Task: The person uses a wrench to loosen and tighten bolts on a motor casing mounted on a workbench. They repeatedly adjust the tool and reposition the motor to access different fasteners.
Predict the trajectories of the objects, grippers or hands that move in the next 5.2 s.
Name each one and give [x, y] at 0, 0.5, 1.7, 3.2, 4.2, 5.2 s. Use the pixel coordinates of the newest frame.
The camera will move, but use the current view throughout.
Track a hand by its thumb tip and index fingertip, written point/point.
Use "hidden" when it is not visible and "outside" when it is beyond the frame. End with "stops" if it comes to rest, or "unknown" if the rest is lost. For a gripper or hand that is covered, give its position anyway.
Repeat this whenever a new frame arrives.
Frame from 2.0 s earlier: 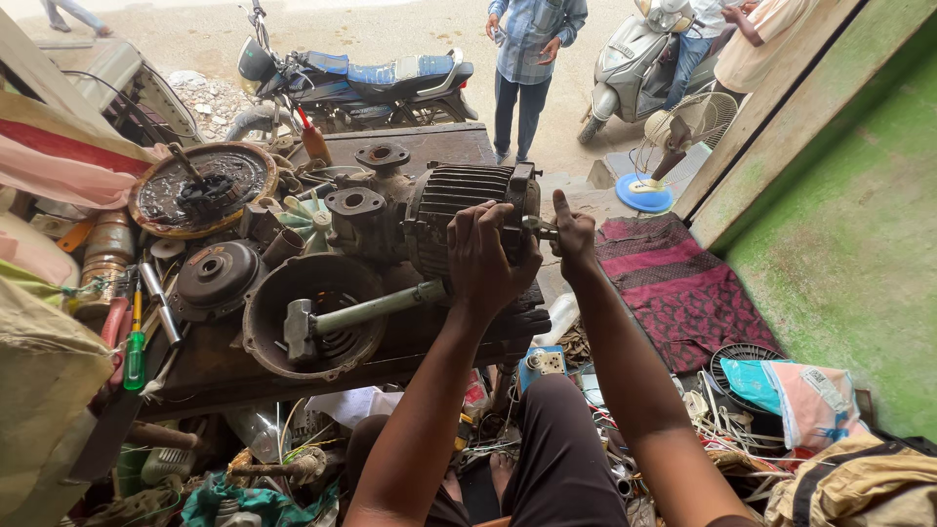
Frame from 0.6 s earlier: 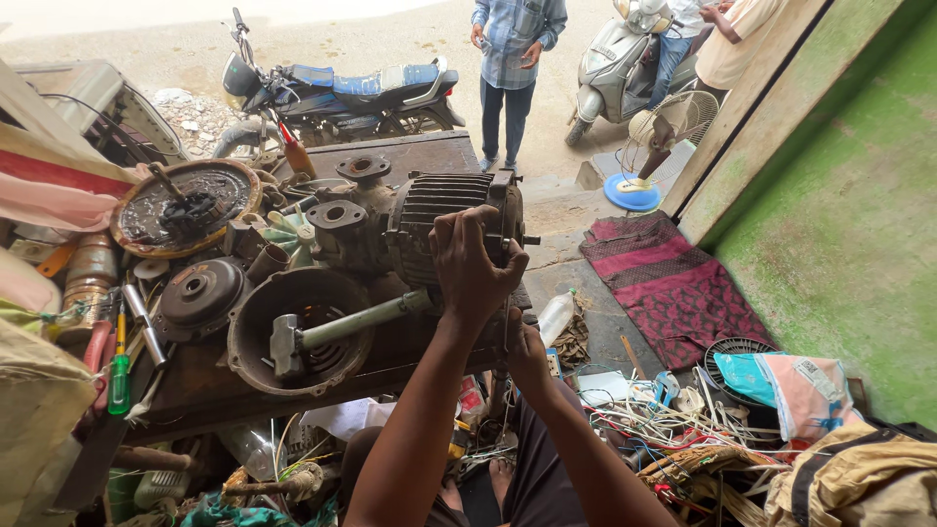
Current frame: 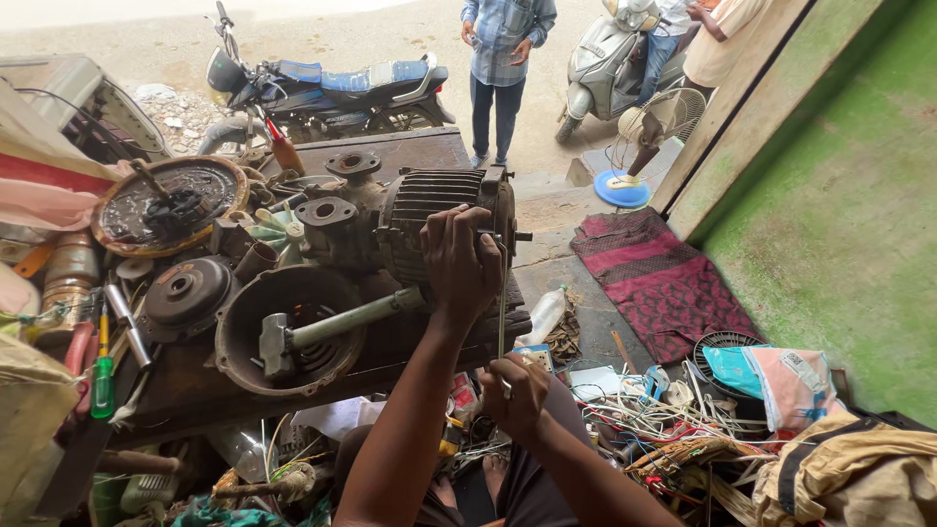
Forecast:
metal offset ring wrench: [502, 312] hidden [516, 229] [515, 250] [516, 302] [510, 304]
left hand: [487, 237]/[485, 212] [496, 247]/[469, 206] [503, 247]/[472, 206] [497, 236]/[471, 199] [502, 235]/[480, 203] [490, 261]/[478, 206]
right hand: [485, 369]/[497, 367] [469, 243]/[478, 244] [521, 184]/[519, 209] [529, 235]/[531, 273] [506, 337]/[528, 324] [472, 364]/[496, 373]

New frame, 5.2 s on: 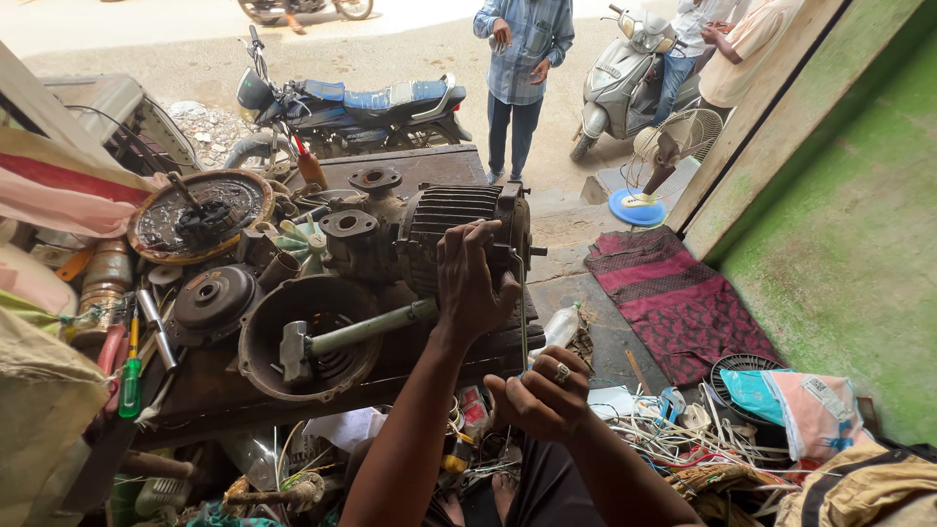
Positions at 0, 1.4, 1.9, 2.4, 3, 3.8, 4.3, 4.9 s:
metal offset ring wrench: [524, 319] [522, 226] [522, 234] [526, 187] [531, 187] [533, 198] [544, 207] [542, 221]
left hand: [504, 276]/[493, 222] [518, 258]/[492, 218] [516, 256]/[490, 217] [514, 257]/[487, 218] [516, 256]/[490, 216] [517, 258]/[490, 221] [525, 263]/[501, 228] [525, 265]/[501, 229]
right hand: [485, 377]/[509, 387] [479, 83]/[513, 109] [486, 91]/[517, 137] [507, 59]/[524, 108] [517, 70]/[523, 120] [526, 94]/[532, 142] [542, 110]/[547, 155] [538, 151]/[546, 188]

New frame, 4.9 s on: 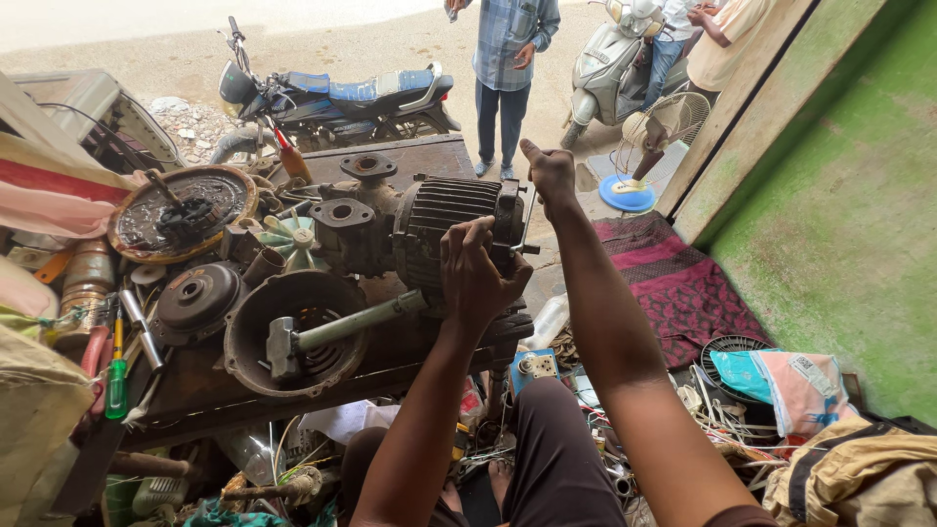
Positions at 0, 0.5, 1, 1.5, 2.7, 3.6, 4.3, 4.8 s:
metal offset ring wrench: [530, 209] [531, 215] [528, 222] [536, 234] [524, 204] [511, 157] [518, 155] [510, 157]
left hand: [513, 253]/[488, 218] [518, 256]/[489, 215] [510, 262]/[486, 216] [503, 265]/[484, 219] [495, 248]/[471, 210] stops
right hand: [524, 138]/[533, 176] [522, 155]/[536, 187] [519, 176]/[527, 209] [558, 167]/[546, 212] [529, 210]/[520, 232] [516, 172]/[515, 183] stops

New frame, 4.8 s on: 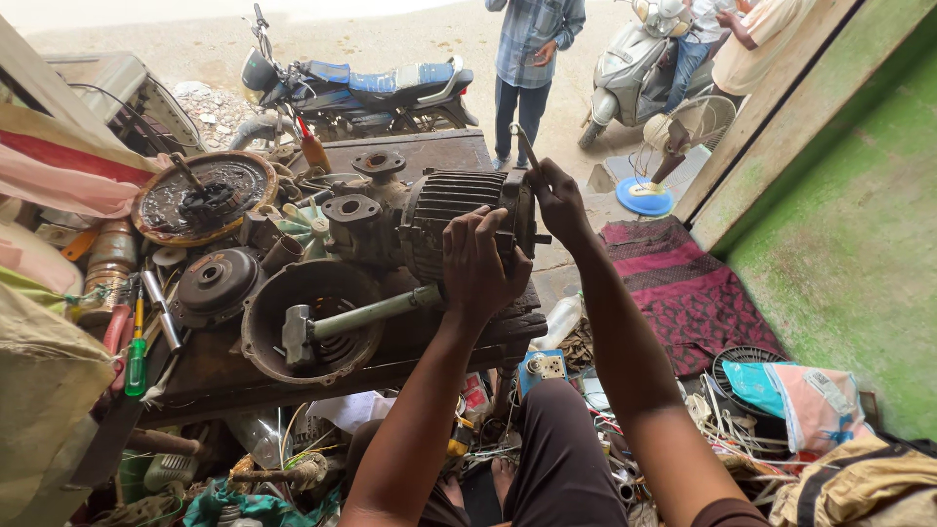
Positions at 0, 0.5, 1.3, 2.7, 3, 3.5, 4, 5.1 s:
metal offset ring wrench: [530, 155] [531, 149] [534, 150] [539, 199] [539, 198] [533, 186] [552, 225] [544, 199]
left hand: [515, 246]/[499, 209] [515, 247]/[499, 208] [511, 246]/[493, 208] [533, 167]/[540, 163] [529, 148]/[538, 163] [538, 160]/[532, 160] [542, 160]/[533, 164] [530, 176]/[533, 176]
right hand: [530, 170]/[531, 183] [529, 163]/[535, 175] [527, 165]/[528, 179] [544, 190]/[534, 209] [545, 191]/[537, 210] [539, 179]/[532, 197] [565, 254]/[573, 247] [545, 189]/[549, 208]

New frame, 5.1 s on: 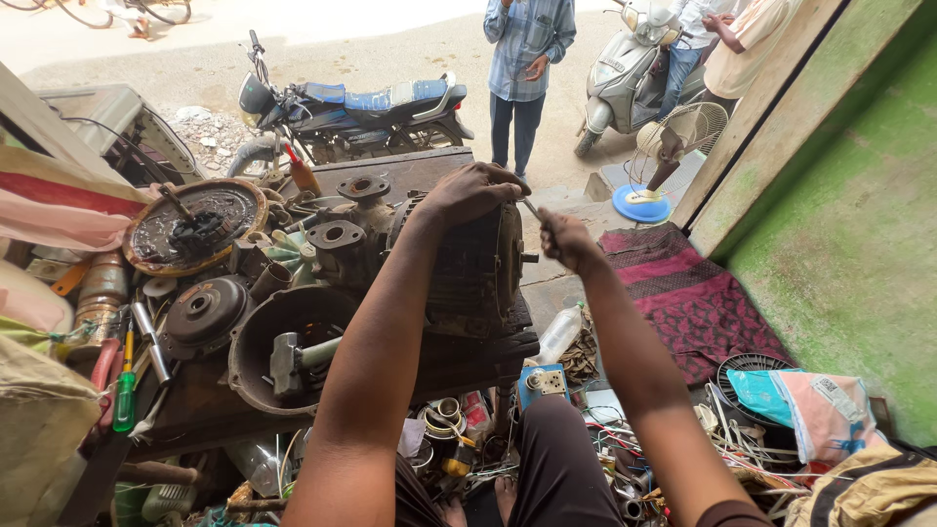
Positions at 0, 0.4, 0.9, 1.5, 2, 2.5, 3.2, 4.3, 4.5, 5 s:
metal offset ring wrench: [536, 214] [536, 246] [534, 218] [533, 188] [534, 233] [536, 241] [524, 152] [540, 234] [541, 242] [526, 171]
left hand: [519, 193]/[522, 192] [513, 185]/[516, 197] [507, 182]/[518, 187] [508, 189]/[523, 194] [507, 183]/[515, 192] [511, 184]/[517, 193] [502, 183]/[514, 185] [518, 190]/[518, 196] [519, 191]/[518, 194] [505, 175]/[521, 171]
right hand: [536, 203]/[541, 222] [545, 281]/[552, 278] [500, 217]/[524, 209] [538, 160]/[540, 160] [541, 242]/[538, 265] [542, 283]/[550, 272] [520, 121]/[521, 122] [540, 256]/[544, 265] [547, 282]/[558, 268] [522, 124]/[535, 116]

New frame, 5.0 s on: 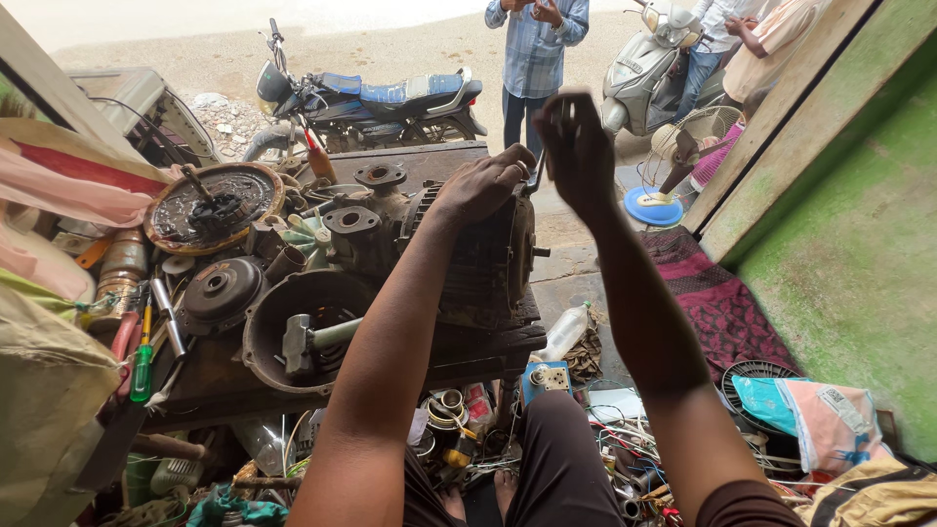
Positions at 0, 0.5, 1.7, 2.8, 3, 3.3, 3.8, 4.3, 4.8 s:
metal offset ring wrench: [540, 165] [554, 186] [546, 237] [546, 129] [554, 148] [551, 188] [578, 264] [583, 258] [551, 218]
left hand: [519, 169]/[536, 166] [529, 184]/[535, 201] [526, 179]/[533, 190] [521, 181]/[530, 183] [520, 181]/[531, 183] [521, 183]/[533, 188] [527, 187]/[530, 193] [519, 181]/[532, 180] [525, 188]/[534, 183]
right hand: [539, 118]/[552, 111] [556, 160]/[560, 167] [543, 282]/[552, 288] [548, 43]/[547, 59] [567, 81]/[567, 97] [557, 159]/[559, 166] [586, 244]/[577, 254] [605, 284]/[605, 281] [567, 229]/[572, 230]

